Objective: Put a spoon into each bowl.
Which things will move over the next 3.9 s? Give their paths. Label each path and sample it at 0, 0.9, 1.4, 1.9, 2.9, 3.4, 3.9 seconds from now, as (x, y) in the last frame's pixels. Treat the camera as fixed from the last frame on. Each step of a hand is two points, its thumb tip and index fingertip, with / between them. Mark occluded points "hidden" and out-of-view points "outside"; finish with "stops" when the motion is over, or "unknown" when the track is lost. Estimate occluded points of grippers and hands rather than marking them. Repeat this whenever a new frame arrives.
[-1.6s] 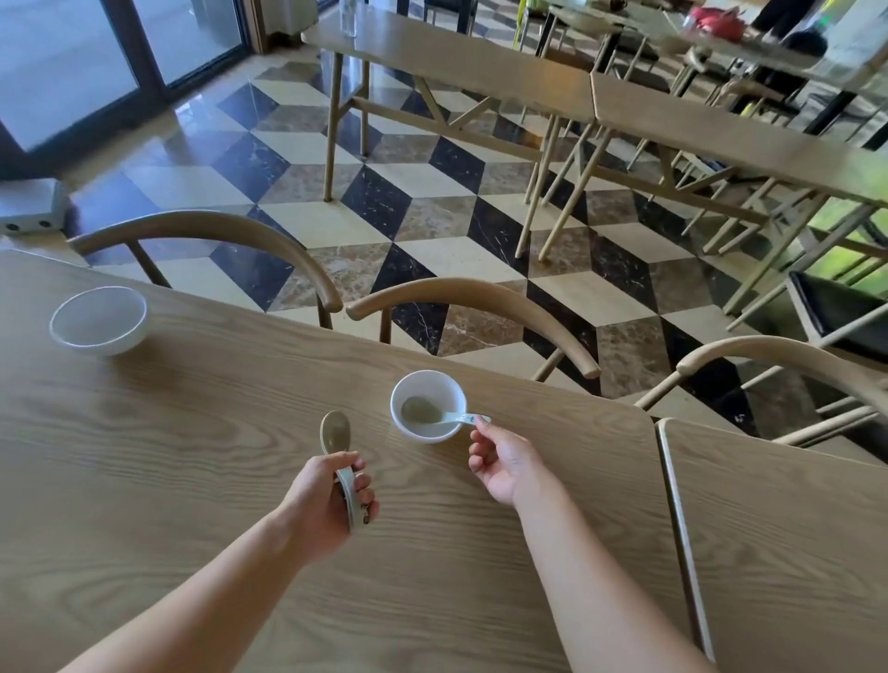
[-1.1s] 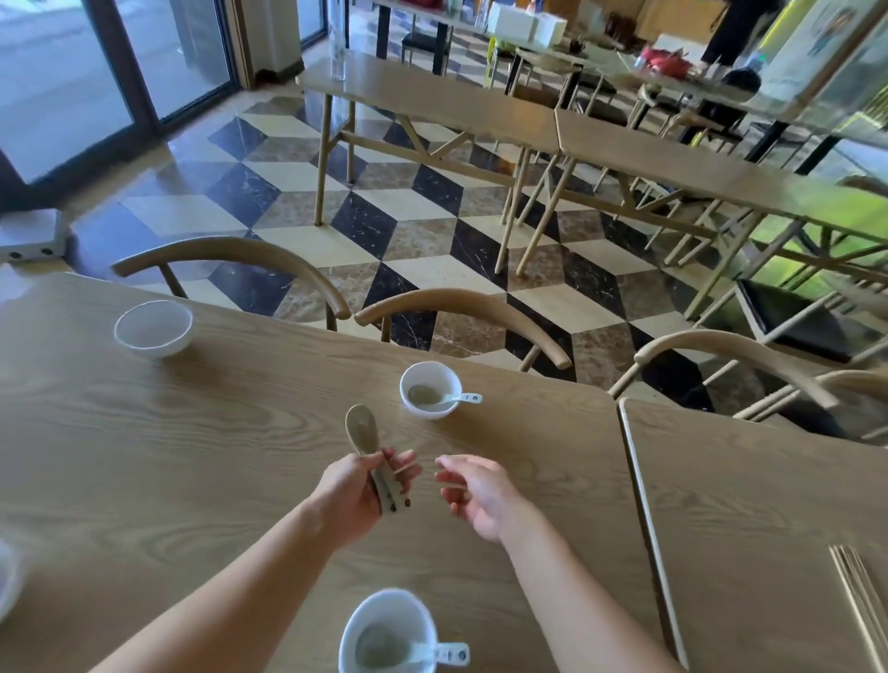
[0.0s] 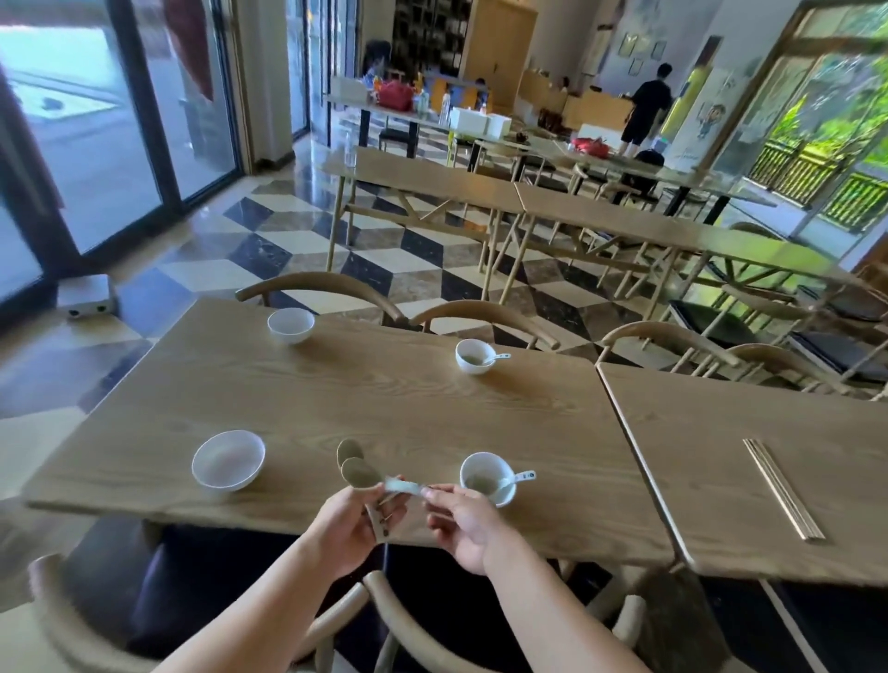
ceramic soup spoon: (384, 482) (289, 455) (249, 467) (251, 470) (237, 467) stops
ceramic soup spoon: (361, 482) (192, 457) (114, 417) (132, 395) (238, 315) (272, 280) (274, 294)
left hand: (390, 490)/(403, 483) (219, 470)/(234, 470) (162, 443)/(174, 449) (178, 426)/(188, 433) (261, 373)/(255, 366) (263, 385)/(248, 369) (261, 389)/(247, 371)
right hand: (419, 498)/(427, 495) (316, 448)/(312, 447) (261, 455)/(258, 454) (263, 471)/(263, 471) (297, 360)/(298, 359) (320, 304)/(320, 307) (315, 317)/(316, 320)

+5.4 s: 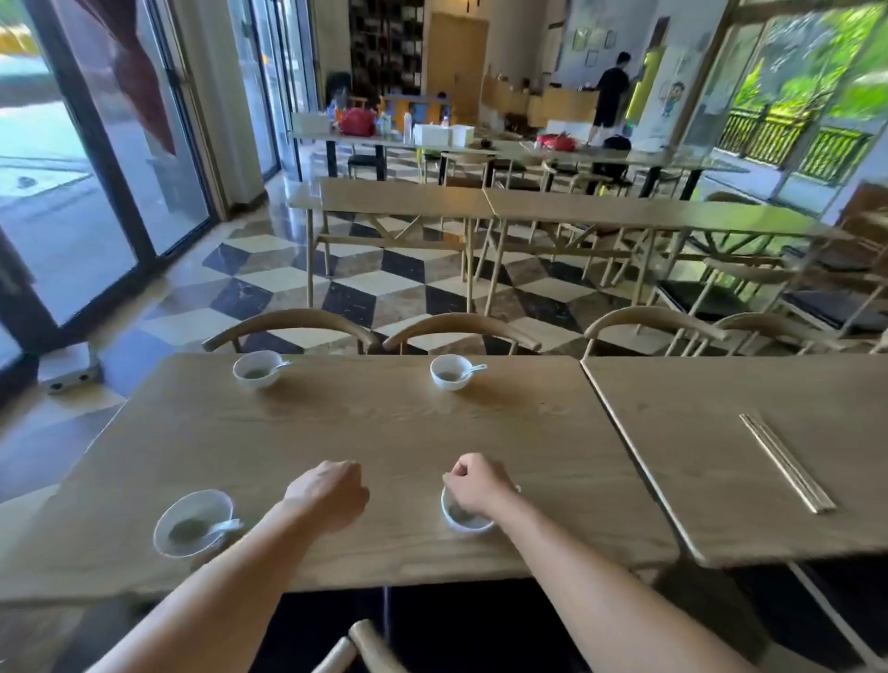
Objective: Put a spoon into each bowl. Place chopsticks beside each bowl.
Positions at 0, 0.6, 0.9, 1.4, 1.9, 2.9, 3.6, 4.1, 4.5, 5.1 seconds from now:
bundle of wooden chopsticks: (787, 462) (787, 462) (787, 462) (787, 462) (787, 462) (770, 454) (707, 463) (669, 512) (596, 590) (525, 572)
left hand: (359, 485)/(351, 489) (671, 527)/(650, 518) (721, 530)/(704, 522) (721, 516)/(709, 517) (795, 498)/(783, 500) (739, 480)/(731, 485) (733, 458)/(707, 471) (667, 466)/(678, 496) (587, 511)/(599, 548) (520, 531)/(531, 529)
right hand: (448, 476)/(455, 488) (755, 589)/(783, 617) (788, 592)/(806, 617) (802, 563)/(811, 573) (839, 503)/(857, 502) (756, 467)/(796, 457) (731, 490)/(725, 498) (682, 541)/(701, 537) (623, 633)/(620, 635) (561, 597)/(555, 612)

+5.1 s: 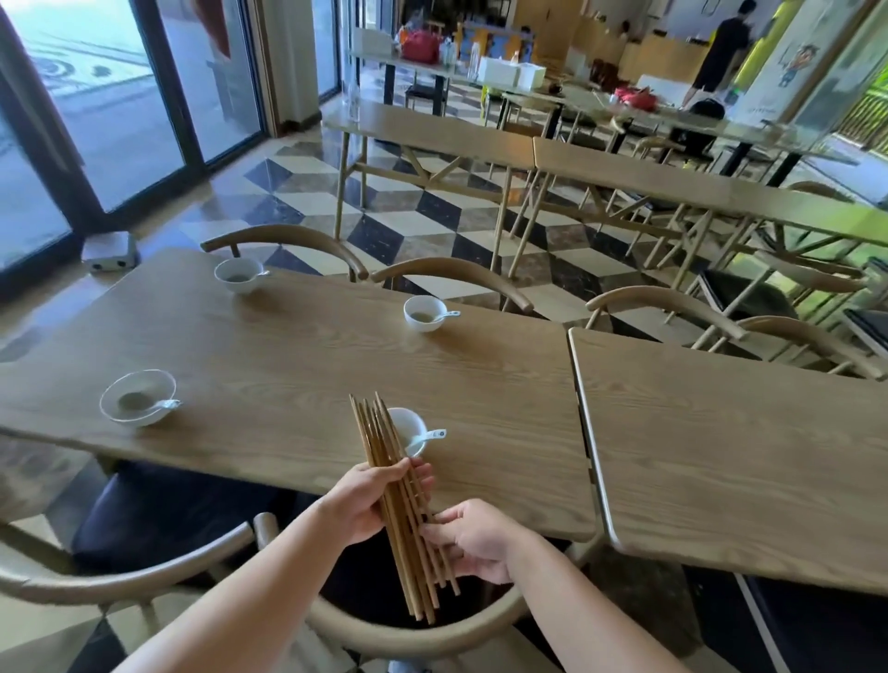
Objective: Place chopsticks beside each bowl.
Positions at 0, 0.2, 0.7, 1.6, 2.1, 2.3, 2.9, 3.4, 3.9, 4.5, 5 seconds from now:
bundle of wooden chopsticks: (402, 505) (404, 484) (415, 454) (415, 447) (390, 471) (383, 469) (372, 478) (368, 478) (365, 480) stops
pair of wooden chopsticks: hidden hidden hidden (432, 442) (475, 464) (452, 457) (453, 455) (449, 457) (451, 455) stops
left hand: (409, 467)/(423, 469) (418, 450)/(428, 454) (438, 422)/(441, 426) (438, 423)/(444, 425) (424, 439)/(424, 442) (415, 435)/(416, 440) (404, 441)/(405, 448) (401, 440)/(398, 448) (397, 441)/(396, 448) (391, 453)/(392, 456) (398, 448)/(395, 453)
right hand: (416, 532)/(411, 545) (414, 504)/(410, 520) (429, 465)/(423, 482) (432, 463)/(427, 466) (470, 483)/(479, 478) (448, 478)/(454, 473) (444, 467)/(461, 469) (445, 468)/(450, 470) (452, 471)/(451, 470) (460, 460)/(451, 466) (452, 457)/(458, 465)

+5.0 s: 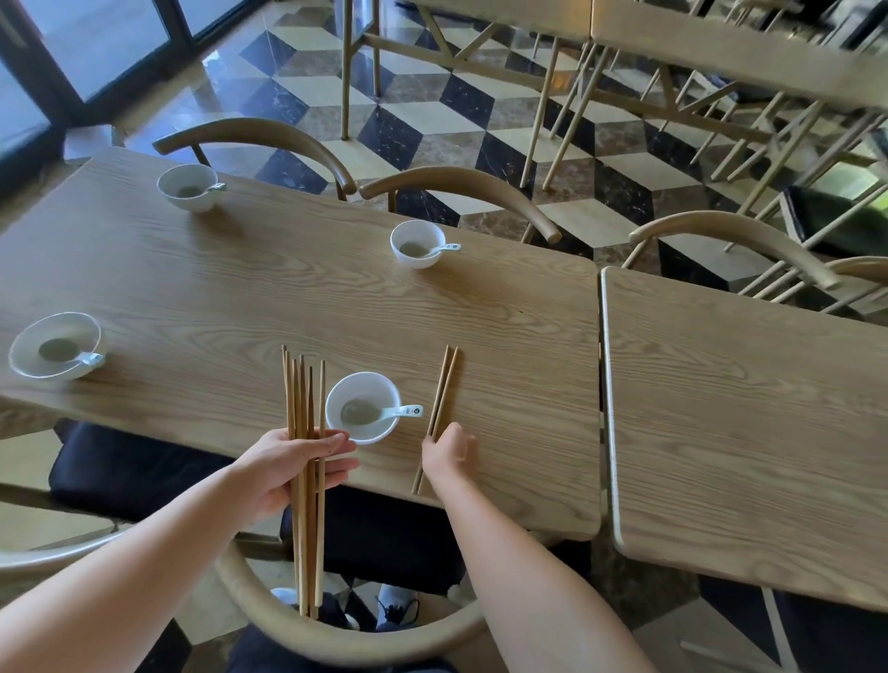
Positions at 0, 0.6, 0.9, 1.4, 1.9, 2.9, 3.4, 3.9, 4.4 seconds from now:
bundle of wooden chopsticks: (305, 483) (388, 439) (405, 447) (386, 437) (372, 399) (381, 341) (389, 346) (378, 346) (376, 349)
pair of wooden chopsticks: (436, 419) (441, 401) stops
pair of wooden chopsticks: hidden hidden hidden (410, 434) (394, 403) (470, 290) (454, 284) (468, 287) (468, 286)
left hand: (347, 442)/(349, 442) (408, 394)/(427, 399) (427, 401)/(444, 406) (415, 405)/(427, 408) (404, 369)/(413, 372) (399, 312)/(407, 319) (407, 318)/(416, 323) (396, 320)/(406, 324) (394, 322)/(403, 326)
right hand: (430, 436)/(437, 446) (400, 477)/(394, 472) (413, 483)/(408, 469) (398, 469)/(397, 463) (379, 426)/(378, 422) (462, 307)/(467, 303) (447, 295)/(467, 299) (463, 302)/(465, 303) (464, 298)/(467, 303)

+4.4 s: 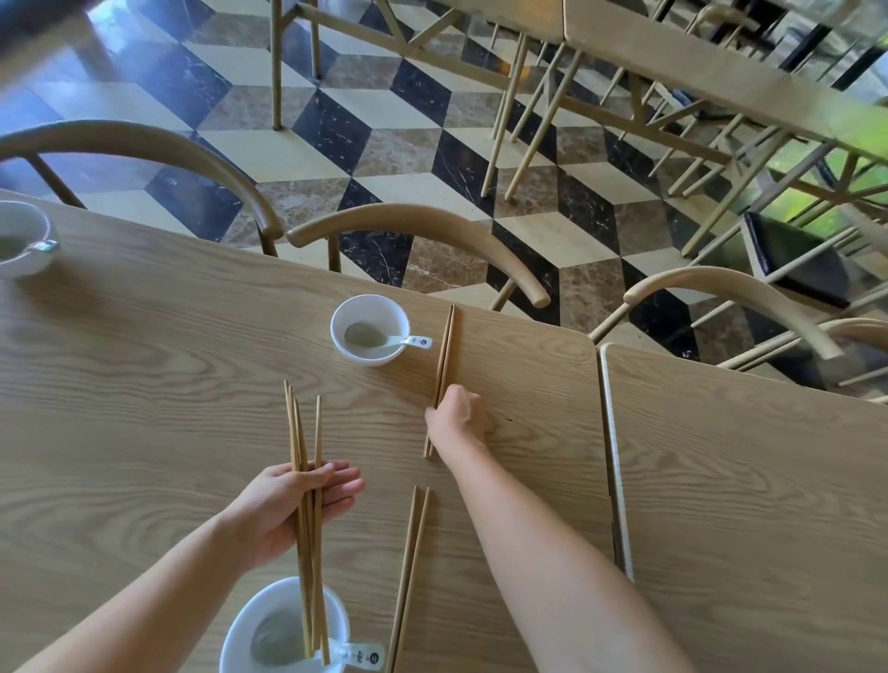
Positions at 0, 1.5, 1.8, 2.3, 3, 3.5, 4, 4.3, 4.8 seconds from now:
bundle of wooden chopsticks: (308, 522) (294, 548) (295, 550) (266, 565) outside outside outside outside outside
pair of wooden chopsticks: (407, 579) (397, 623) stops
left hand: (336, 471)/(351, 471) (327, 496)/(344, 497) (328, 499)/(345, 498) (303, 505)/(322, 504) outside outside outside outside outside
right hand: (436, 406)/(440, 411) (409, 531)/(420, 531) (409, 530)/(420, 531) (423, 544)/(430, 549) unknown

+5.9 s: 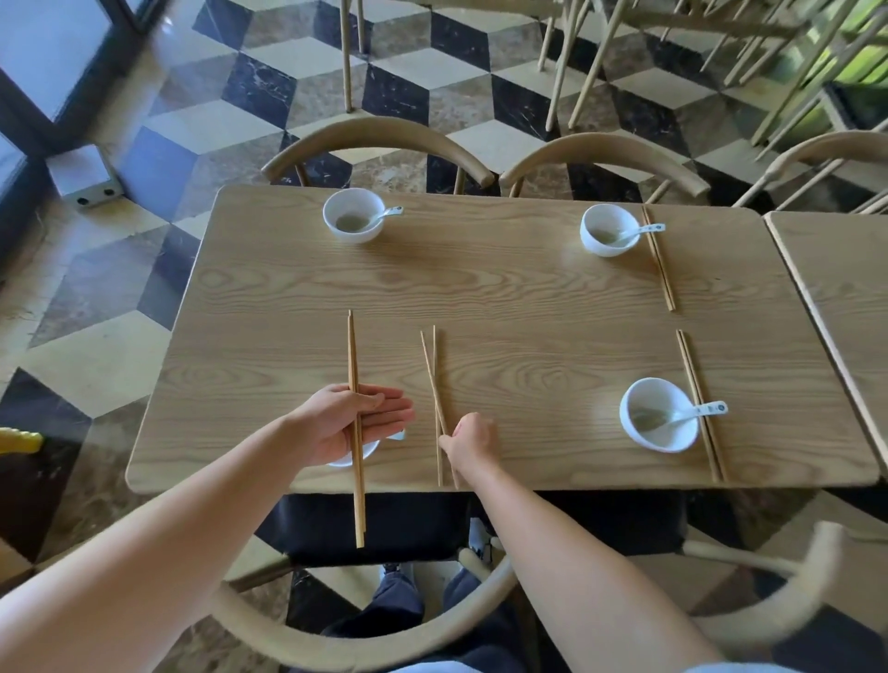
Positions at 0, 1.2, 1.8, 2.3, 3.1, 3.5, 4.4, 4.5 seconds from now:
bundle of wooden chopsticks: (355, 430) (344, 435) (350, 428) (356, 427) (387, 407) (329, 409) stops
pair of wooden chopsticks: (440, 407) (440, 403) (443, 404) (443, 404) (440, 403) (426, 403) stops
left hand: (383, 408)/(403, 401) (370, 413)/(390, 408) (377, 409)/(396, 404) (381, 407)/(401, 403) (399, 361)/(423, 375) (341, 366)/(365, 378) stops
right hand: (445, 438)/(454, 446) (443, 436)/(444, 433) (439, 436)/(450, 440) (438, 437)/(451, 439) (433, 414)/(448, 421) (426, 425)/(427, 425) stops

